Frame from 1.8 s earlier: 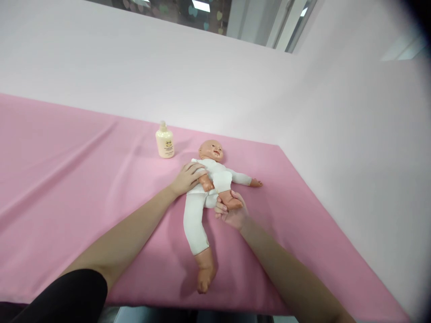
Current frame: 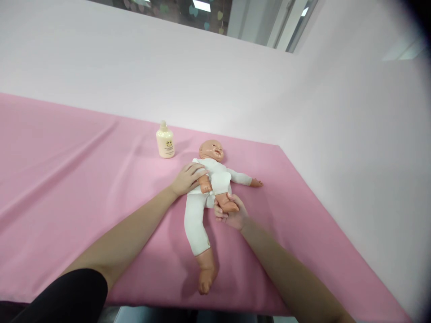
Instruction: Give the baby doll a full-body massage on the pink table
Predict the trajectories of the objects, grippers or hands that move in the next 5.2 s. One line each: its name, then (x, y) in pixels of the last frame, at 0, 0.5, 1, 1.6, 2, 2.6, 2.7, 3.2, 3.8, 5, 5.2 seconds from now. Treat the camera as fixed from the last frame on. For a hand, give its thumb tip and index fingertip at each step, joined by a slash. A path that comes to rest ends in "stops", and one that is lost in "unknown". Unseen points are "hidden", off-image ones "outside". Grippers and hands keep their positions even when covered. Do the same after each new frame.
left hand: (202, 180)/(208, 173) (202, 179)/(207, 171) (188, 163)/(187, 155) (191, 166)/(189, 158) (199, 176)/(205, 171) (201, 179)/(208, 177) (201, 179)/(209, 177) (200, 178)/(208, 176) (200, 179)/(209, 176) (193, 167)/(195, 159) (196, 171)/(203, 166)
right hand: (225, 193)/(217, 204) (225, 196)/(214, 206) (226, 233)/(215, 231) (237, 202)/(225, 215) (231, 189)/(222, 200) (227, 189)/(219, 201) (226, 189)/(219, 201) (224, 191)/(214, 204) (224, 192)/(213, 204) (236, 209)/(223, 220) (234, 191)/(225, 199)

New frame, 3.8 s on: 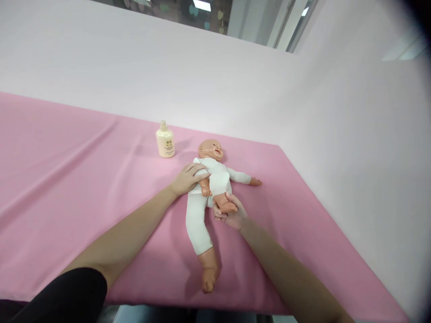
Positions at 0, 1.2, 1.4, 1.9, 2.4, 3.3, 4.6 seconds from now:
left hand: (201, 178)/(209, 176) (193, 166)/(195, 159) (196, 171)/(204, 166) (199, 174)/(209, 172) stops
right hand: (224, 192)/(214, 204) (237, 209)/(224, 219) (235, 191)/(225, 199) (233, 190)/(222, 196) (230, 190)/(219, 197) (227, 192)/(216, 199) (227, 193)/(215, 200)

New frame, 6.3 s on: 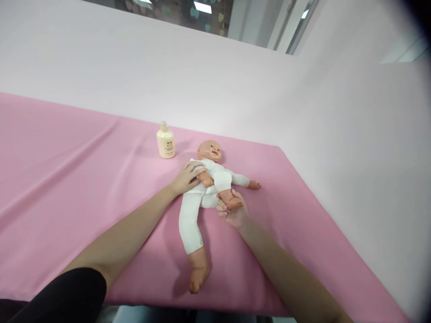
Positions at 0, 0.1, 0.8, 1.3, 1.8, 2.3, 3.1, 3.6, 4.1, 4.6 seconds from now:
left hand: (201, 178)/(207, 171) (201, 179)/(207, 172) (201, 180)/(208, 173) (202, 180)/(208, 172) (180, 158)/(178, 151) (197, 172)/(200, 164) (197, 178)/(208, 175) stops

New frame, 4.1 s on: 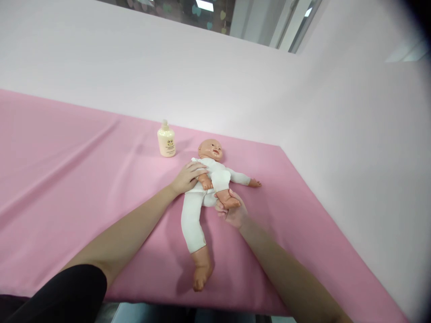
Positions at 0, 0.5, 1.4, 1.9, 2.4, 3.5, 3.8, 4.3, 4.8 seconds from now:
left hand: (198, 176)/(208, 173) (198, 176)/(208, 173) (198, 176)/(208, 173) (199, 175)/(206, 169) (182, 159)/(180, 150) (199, 176)/(208, 170) stops
right hand: (227, 189)/(215, 196) (227, 189)/(215, 197) (227, 189)/(216, 196) (227, 190)/(215, 198) (229, 226)/(210, 232) (228, 190)/(217, 199) stops

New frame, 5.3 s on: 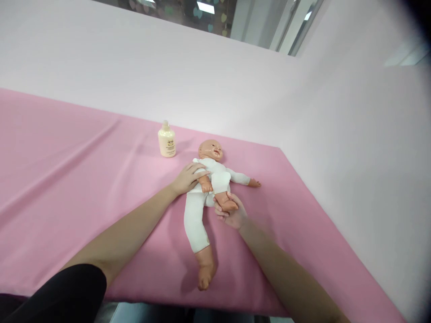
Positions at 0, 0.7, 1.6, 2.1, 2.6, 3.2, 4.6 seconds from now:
left hand: (199, 177)/(210, 173) (199, 177)/(210, 173) (199, 177)/(209, 173) (187, 162)/(186, 155) (186, 161)/(184, 154) (199, 176)/(208, 170) (201, 174)/(201, 163)
right hand: (225, 191)/(215, 201) (224, 191)/(213, 202) (224, 194)/(212, 204) (223, 234)/(208, 236) (230, 241)/(215, 241) (228, 192)/(217, 199) (229, 191)/(218, 202)

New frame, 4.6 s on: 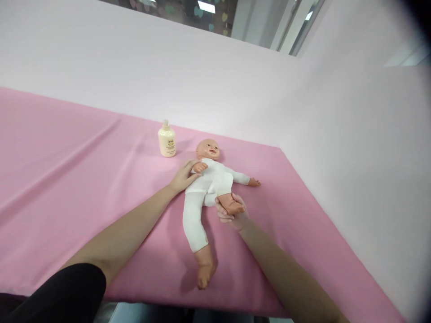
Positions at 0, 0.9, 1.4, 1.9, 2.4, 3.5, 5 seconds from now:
left hand: (201, 173)/(201, 163) (201, 178)/(206, 168) (202, 180)/(206, 170) (195, 165)/(193, 156) (188, 160)/(186, 153) (198, 172)/(202, 163) (192, 166)/(193, 158)
right hand: (229, 191)/(218, 202) (228, 191)/(217, 199) (227, 191)/(216, 199) (229, 205)/(211, 214) (225, 241)/(204, 243) (233, 194)/(219, 201) (231, 219)/(210, 228)

